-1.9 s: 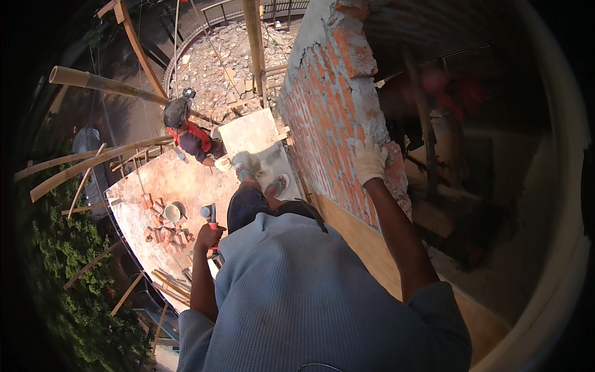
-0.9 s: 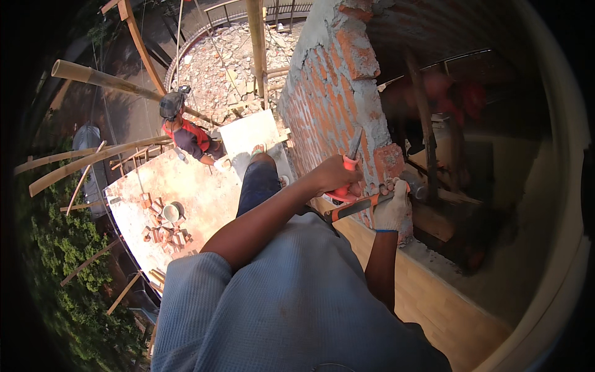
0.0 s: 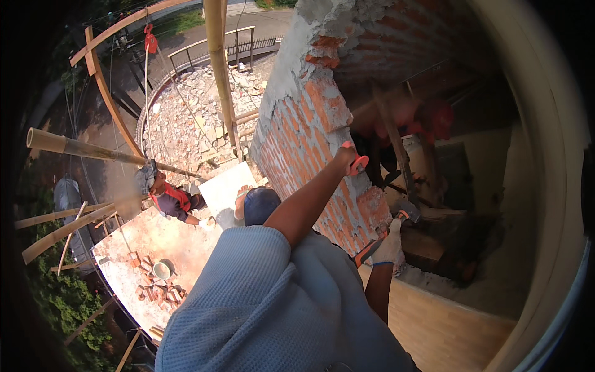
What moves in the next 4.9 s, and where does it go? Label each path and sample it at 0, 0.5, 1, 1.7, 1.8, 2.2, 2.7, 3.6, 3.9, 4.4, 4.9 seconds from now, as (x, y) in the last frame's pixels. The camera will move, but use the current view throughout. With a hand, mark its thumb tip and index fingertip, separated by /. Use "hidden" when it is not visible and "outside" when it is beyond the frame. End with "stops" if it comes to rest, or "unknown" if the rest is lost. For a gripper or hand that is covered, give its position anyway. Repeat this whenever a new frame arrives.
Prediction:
club hammer with black and orange handle: (387, 232) (360, 192) (368, 194) (367, 190) (373, 196) (372, 199) (366, 199) (356, 203) (355, 203) (355, 204) (366, 218)
chisel with red grip and hand guard: (351, 156) (349, 152) (355, 145) (358, 152) (359, 150) (358, 152) (355, 154) stops
left hand: (352, 146)/(356, 146) (350, 138)/(351, 144) (353, 131)/(355, 138) (358, 136)/(358, 144) (357, 135)/(358, 144) (357, 139)/(358, 143) (355, 144)/(356, 147) (357, 144)/(358, 150) (355, 145)/(357, 151) (353, 143)/(354, 147) (350, 141)/(354, 147)
right hand: (395, 221)/(389, 222) (370, 178)/(364, 185) (373, 179)/(369, 182) (377, 181)/(370, 186) (380, 183)/(373, 187) (379, 184)/(371, 191) (375, 186)/(369, 191) (366, 190)/(361, 197) (369, 191)/(367, 198) (368, 191)/(366, 198) (377, 195)/(370, 200)

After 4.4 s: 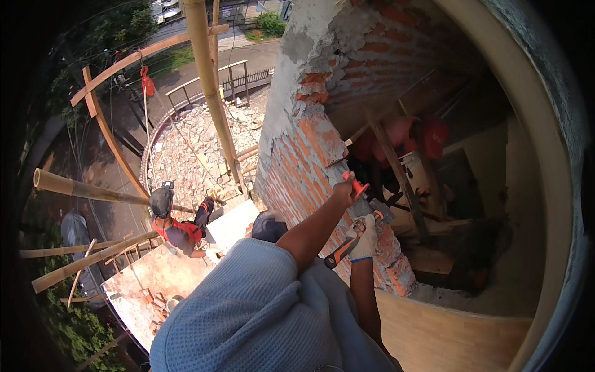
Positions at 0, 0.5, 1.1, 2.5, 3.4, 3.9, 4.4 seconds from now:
club hammer with black and orange handle: (359, 232) (371, 244) (354, 224) (375, 250) (262, 269) (220, 324) (232, 324)
chisel with red grip and hand guard: (352, 183) (352, 182) (351, 182) (345, 220) (251, 266) (213, 326) (223, 327)
red brick with mortar: (324, 140) (324, 140) (324, 140) (324, 140) (324, 140) (322, 138) (332, 224)
left hand: (352, 173)/(354, 176) (349, 171)/(353, 176) (348, 169)/(352, 174) (348, 206)/(352, 212) (244, 256)/(246, 258) (201, 318)/(205, 321) (215, 320)/(220, 322)
right hand: (371, 218)/(369, 226) (380, 221)/(373, 227) (370, 209)/(366, 216) (377, 233)/(373, 241) (330, 171)/(355, 154) (325, 160)/(353, 141) (345, 240)/(356, 227)

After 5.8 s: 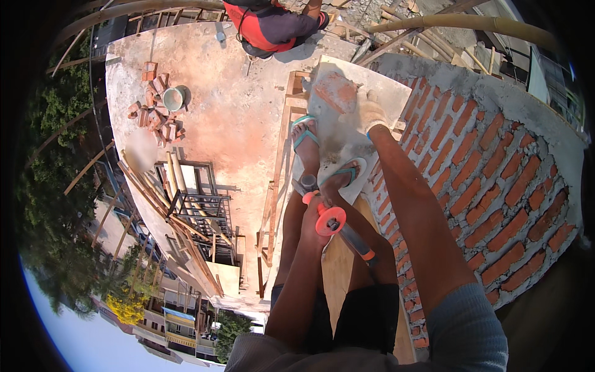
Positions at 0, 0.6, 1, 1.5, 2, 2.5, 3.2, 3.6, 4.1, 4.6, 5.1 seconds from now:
club hammer with black and orange handle: (333, 216) (330, 215) (313, 235) (248, 258) (253, 288) (273, 291) (293, 292) (297, 295) (287, 294) (264, 277) (277, 289)
chisel with red grip and hand guard: (324, 214) (320, 212) (299, 232) (234, 252) (255, 285) (275, 287) (297, 288) (297, 293) (290, 290) (269, 275) (278, 286)
small brick fragment: hidden hidden hidden hidden hidden (565, 201) (471, 232) (393, 206) hidden hidden hidden
left hand: (321, 198)/(323, 205) (318, 195)/(319, 199) (297, 207)/(303, 217) (224, 225)/(235, 230) (258, 269)/(261, 270) (282, 287)/(280, 282) (303, 289)/(301, 279) (306, 293)/(305, 284) (296, 290)/(296, 282) (275, 275)/(275, 267) (285, 286)/(284, 279)
right hand: (346, 119)/(364, 86) (345, 130)/(353, 118) (397, 229)/(403, 214) (531, 264)/(539, 260) (516, 273)/(519, 264) (565, 204)/(563, 194) (464, 237)/(463, 228) (386, 214)/(392, 197) (439, 226)/(446, 204) (573, 217)/(570, 234) (575, 198)/(576, 219)

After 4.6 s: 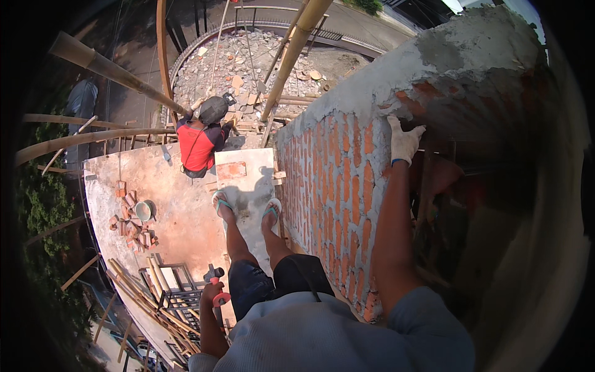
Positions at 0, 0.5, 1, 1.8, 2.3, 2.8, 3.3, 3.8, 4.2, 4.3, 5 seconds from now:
club hammer with black and orange handle: (216, 296) (223, 299) (227, 299) (224, 268) (294, 214) (334, 212) (340, 237) (370, 218) (400, 237) (400, 237) (408, 188)
chisel with red grip and hand guard: (218, 294) (223, 296) (228, 295) (225, 270) (284, 216) (286, 225) (235, 217) (336, 177) (405, 151) (409, 150) (385, 127)
left hand: (222, 292)/(222, 288) (228, 295)/(227, 291) (232, 294)/(231, 289) (232, 271)/(229, 266) (289, 230)/(277, 219) (291, 242)/(286, 230) (231, 194)/(238, 205) (333, 149)/(348, 159) (408, 140)/(410, 151) (413, 139)/(414, 150) (382, 112)/(390, 110)
right hand: (391, 118)/(424, 129) (382, 108)/(419, 116) (385, 106)/(420, 117) (312, 214)/(313, 200) (308, 227)/(292, 216) (364, 206)/(348, 209) (336, 224)/(336, 233) (364, 212)/(363, 214) (397, 233)/(396, 232) (396, 233)/(396, 231) (393, 192)/(405, 171)

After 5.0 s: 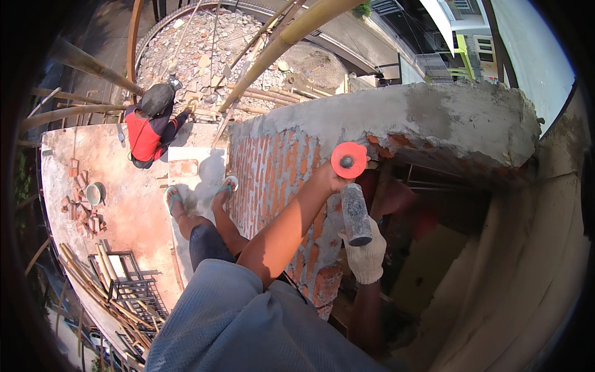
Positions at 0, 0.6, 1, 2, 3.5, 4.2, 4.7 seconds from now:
club hammer with black and orange handle: (360, 234) (341, 205) (347, 198) (342, 199) (350, 199) (348, 190) (322, 212)
chisel with red grip and hand guard: (348, 163) (342, 158) (341, 154) (344, 155) (337, 149) (336, 148) (333, 152)
left hand: (348, 146)/(357, 146) (334, 147)/(348, 145) (335, 147)/(347, 145) (339, 144)/(348, 141) stops
right hand: (345, 236)/(359, 217) (326, 207)/(341, 197) (331, 199)/(345, 191) (325, 202)/(339, 196) (330, 200)/(349, 195) (326, 195)/(342, 184) (317, 209)/(328, 197)

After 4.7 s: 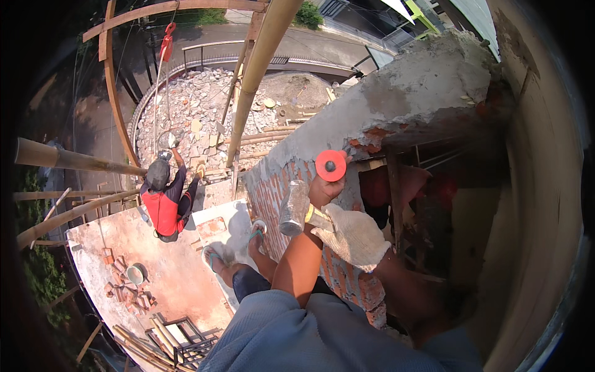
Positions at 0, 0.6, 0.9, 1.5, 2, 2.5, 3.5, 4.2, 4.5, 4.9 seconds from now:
club hammer with black and orange handle: (330, 223) (341, 205) (346, 196) (336, 219) (338, 205) (334, 219) (330, 243) (254, 284) (218, 320) (210, 322)
chisel with red grip and hand guard: (330, 167) (330, 164) (330, 162) (331, 169) (332, 169) (330, 172) (313, 251) (239, 286) (214, 328) (201, 326)
left hand: (328, 157)/(336, 154) (325, 152)/(334, 149) (324, 156)/(333, 153) (323, 158)/(332, 156) (324, 156)/(333, 153) (324, 158)/(333, 156) (321, 245)/(330, 237) (233, 272)/(236, 268) (204, 317)/(205, 314) (196, 313)/(198, 312)
right hand: (324, 222)/(331, 209) (331, 211)/(345, 199) (334, 208)/(344, 199) (328, 224)/(337, 213) (328, 211)/(341, 202) (329, 222)/(338, 211) (327, 243)/(324, 242) (352, 151)/(390, 146) (355, 145)/(390, 143) (354, 150)/(390, 151)

